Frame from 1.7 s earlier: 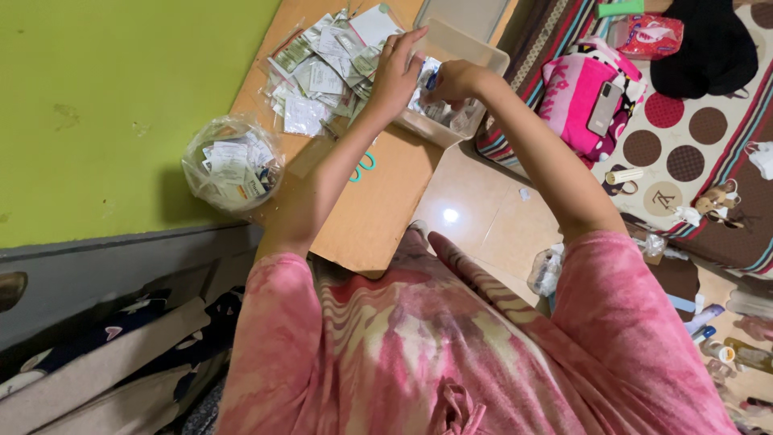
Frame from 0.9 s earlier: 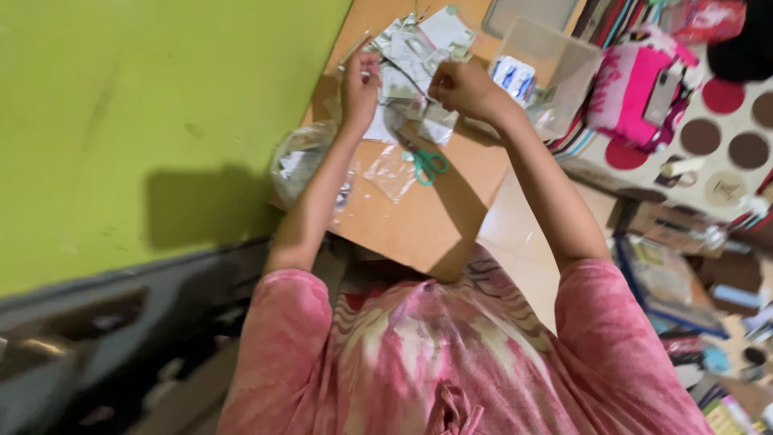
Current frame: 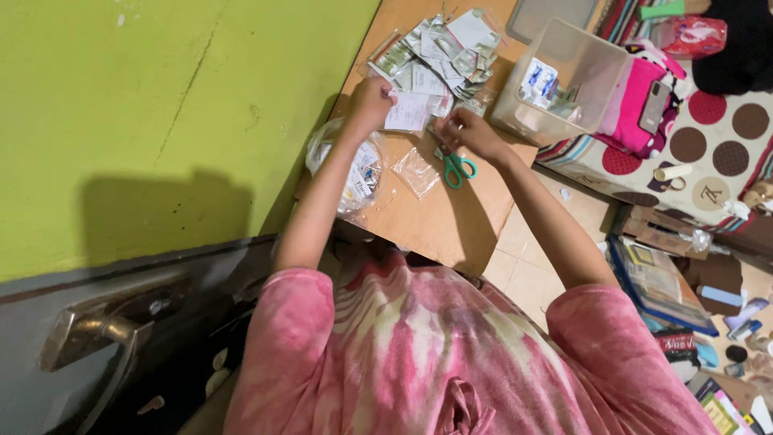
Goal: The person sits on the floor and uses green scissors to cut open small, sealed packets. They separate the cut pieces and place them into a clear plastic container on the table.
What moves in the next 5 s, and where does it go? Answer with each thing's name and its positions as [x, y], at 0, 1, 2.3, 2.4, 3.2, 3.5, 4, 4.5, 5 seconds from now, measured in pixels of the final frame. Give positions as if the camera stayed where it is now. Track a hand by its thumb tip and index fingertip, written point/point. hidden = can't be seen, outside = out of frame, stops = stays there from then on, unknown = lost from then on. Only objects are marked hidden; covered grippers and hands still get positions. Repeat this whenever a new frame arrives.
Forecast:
white labelled packet: [408, 111] [361, 150] [359, 150] [359, 150] [356, 145] [356, 145] [356, 145] hidden hidden
small empty clear plastic pouch: [415, 172] [415, 172] [415, 172] [415, 172] [380, 156] hidden hidden hidden hidden
left hand: [394, 99]/[390, 93] [349, 176]/[346, 175] [340, 154]/[346, 150] [342, 156]/[348, 155] [339, 150]/[341, 138] [338, 156]/[335, 152] [341, 149]/[327, 137] [364, 136]/[359, 121] [417, 114]/[416, 120]
right hand: [440, 126]/[442, 127] [433, 157]/[432, 143] [372, 150]/[366, 148] [395, 151]/[390, 142] [389, 158]/[389, 149] [348, 176]/[336, 158] [400, 129]/[399, 122] [415, 100]/[420, 99] [463, 94]/[458, 103]

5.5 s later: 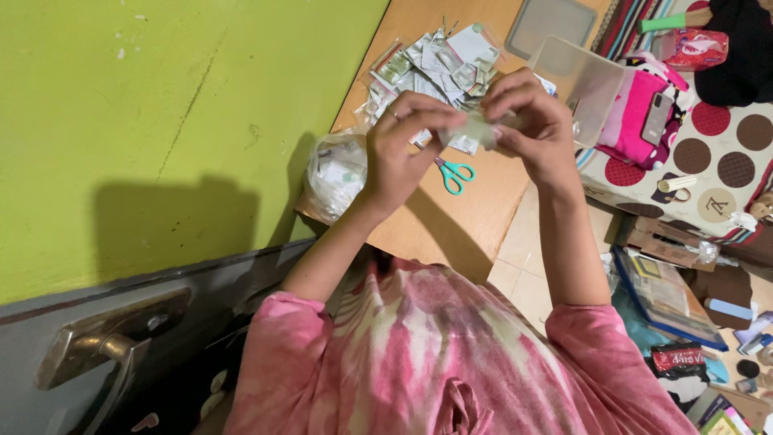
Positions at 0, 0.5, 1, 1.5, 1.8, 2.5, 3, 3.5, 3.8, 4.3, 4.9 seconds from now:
green-handled scissors: [449, 170] [449, 170] [449, 170] [443, 156] [446, 160] [403, 156] [401, 148] [405, 150] [405, 151] [395, 159] [378, 183]
silver foil pill strip: [475, 128] [506, 150] [470, 135] [395, 105] [389, 89] [362, 79] [366, 81] [368, 85] [371, 89] [364, 119] [345, 151]
left hand: [447, 136]/[454, 119] [456, 183]/[471, 188] [440, 143]/[436, 115] [388, 119]/[378, 113] [383, 115]/[377, 109] [364, 100]/[351, 105] [365, 103]/[353, 106] [366, 105]/[355, 109] [370, 109]/[360, 110] [368, 132]/[360, 133] [347, 160]/[344, 160]
right hand: [489, 139]/[496, 117] [518, 139]/[521, 136] [475, 116]/[479, 103] [452, 162]/[462, 153] [458, 162]/[465, 155] [396, 178]/[391, 156] [393, 175]/[392, 151] [397, 176]/[397, 161] [396, 176]/[395, 162] [383, 176]/[387, 171] [366, 197]/[374, 199]

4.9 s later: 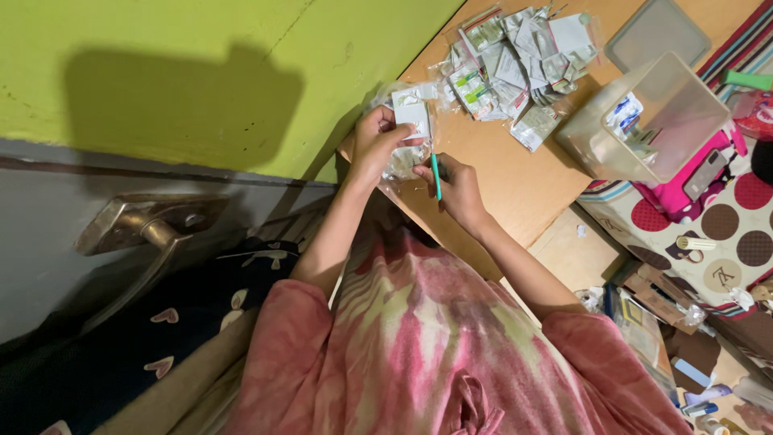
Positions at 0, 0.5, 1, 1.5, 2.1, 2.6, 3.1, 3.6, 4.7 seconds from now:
green-handled scissors: [434, 160] [457, 163] [455, 154] [459, 147] [453, 149] [439, 155] [473, 138] [523, 139] [496, 150]
silver foil pill strip: [411, 115] [430, 84] [451, 93] [455, 94] [446, 104] [427, 118] [429, 105] [492, 110] [483, 110]
left hand: [409, 125]/[406, 123] [422, 97]/[418, 94] [439, 92]/[441, 95] [443, 94]/[445, 96] [438, 105]/[440, 107] [421, 118]/[422, 118] [426, 107]/[429, 106] [495, 115]/[493, 112] [482, 113]/[478, 110]
right hand: [417, 169]/[421, 173] [439, 176]/[444, 172] [435, 169]/[446, 160] [438, 161]/[448, 157] [435, 159]/[443, 167] [421, 162]/[432, 175] [454, 144]/[456, 152] [494, 149]/[497, 141] [470, 164]/[480, 167]

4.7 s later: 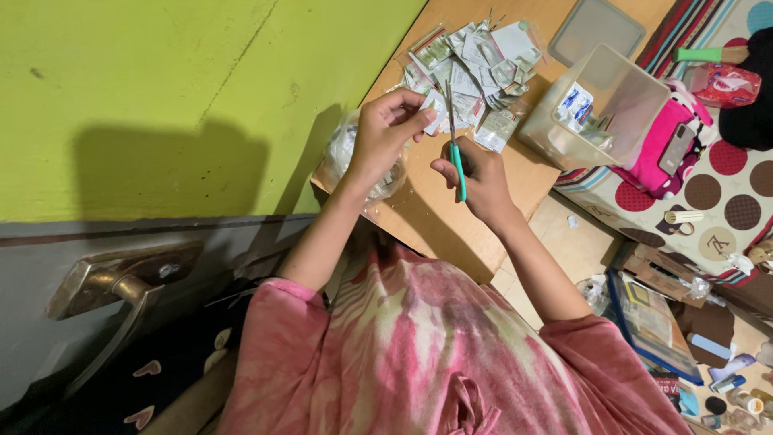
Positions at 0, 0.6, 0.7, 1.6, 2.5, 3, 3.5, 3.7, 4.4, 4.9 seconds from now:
green-handled scissors: [454, 146] [455, 158] [454, 159] [411, 175] [445, 144] [442, 148] [439, 162] [437, 170] [428, 177] [428, 177]
silver foil pill strip: [434, 111] [419, 122] [418, 123] [381, 150] [420, 108] [422, 110] [408, 121] [402, 129] [389, 139] [396, 148]
left hand: [433, 114]/[430, 112] [419, 124]/[419, 118] [418, 125]/[417, 120] [380, 152]/[380, 150] [417, 113]/[412, 115] [420, 118]/[415, 120] [406, 126]/[403, 120] [399, 132]/[398, 127] [391, 144]/[389, 139] [394, 151]/[394, 146]
right hand: [433, 164]/[445, 165] [440, 180]/[455, 176] [438, 181]/[455, 178] [398, 191]/[410, 195] [423, 162]/[430, 155] [421, 164]/[428, 164] [422, 181]/[434, 183] [423, 190]/[436, 190] [417, 199]/[430, 198] [414, 198]/[429, 199]

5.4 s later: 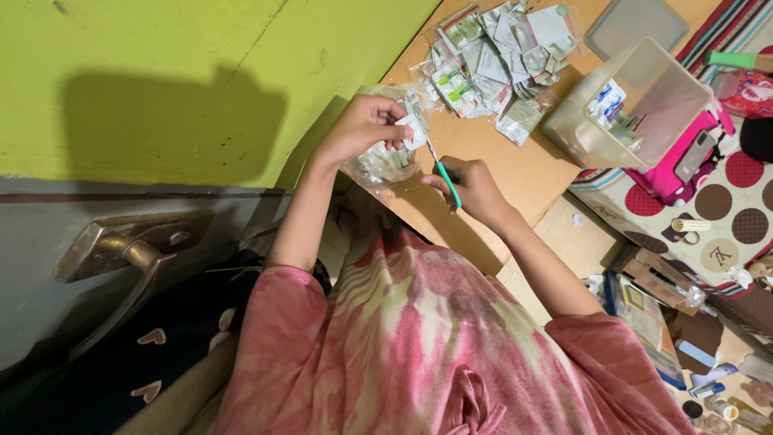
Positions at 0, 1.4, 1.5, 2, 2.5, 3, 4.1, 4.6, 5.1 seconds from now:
green-handled scissors: [438, 163] [474, 138] [475, 141] [470, 145] [457, 145] [464, 137] [465, 149] [468, 146] [463, 142]
silver foil pill strip: [411, 130] [447, 106] [444, 108] [433, 110] [433, 105] [445, 105] [436, 103] [431, 97] [437, 103]
left hand: [409, 134]/[407, 130] [451, 109]/[447, 109] [447, 109]/[444, 108] [435, 116]/[437, 112] [438, 111]/[438, 109] [450, 105]/[444, 118] [440, 109]/[438, 110] [435, 102]/[431, 95] [441, 109]/[440, 107]
right hand: [424, 180]/[437, 188] [446, 150]/[451, 158] [446, 155]/[453, 161] [447, 161]/[453, 165] [436, 159]/[440, 162] [436, 145]/[437, 135] [441, 164]/[452, 172] [445, 159]/[452, 168] [436, 157]/[443, 157]

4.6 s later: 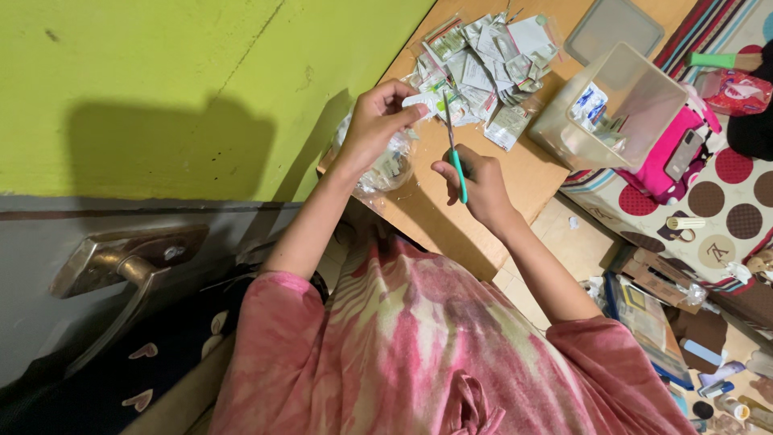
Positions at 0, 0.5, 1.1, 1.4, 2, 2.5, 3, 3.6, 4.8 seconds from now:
green-handled scissors: [454, 151] [447, 148] [447, 149] [450, 150] [452, 166] [454, 164] [446, 160] [478, 167] [478, 167]
silver foil pill strip: [419, 105] [425, 111] [428, 118] [428, 118] [419, 129] [417, 133] [406, 116] [582, 121] hidden
left hand: [424, 109]/[419, 103] [429, 117]/[428, 114] [433, 122]/[432, 120] [429, 123]/[428, 123] [419, 135]/[413, 133] [418, 138]/[406, 139] [433, 113]/[438, 92] [567, 118]/[569, 117] [656, 89]/[677, 74]
right hand: [436, 165]/[444, 173] [427, 163]/[435, 162] [428, 162]/[435, 163] [430, 166]/[439, 172] [437, 186]/[452, 187] [440, 183]/[456, 184] [457, 167]/[468, 159] [549, 129]/[529, 133] [626, 130]/[623, 128]

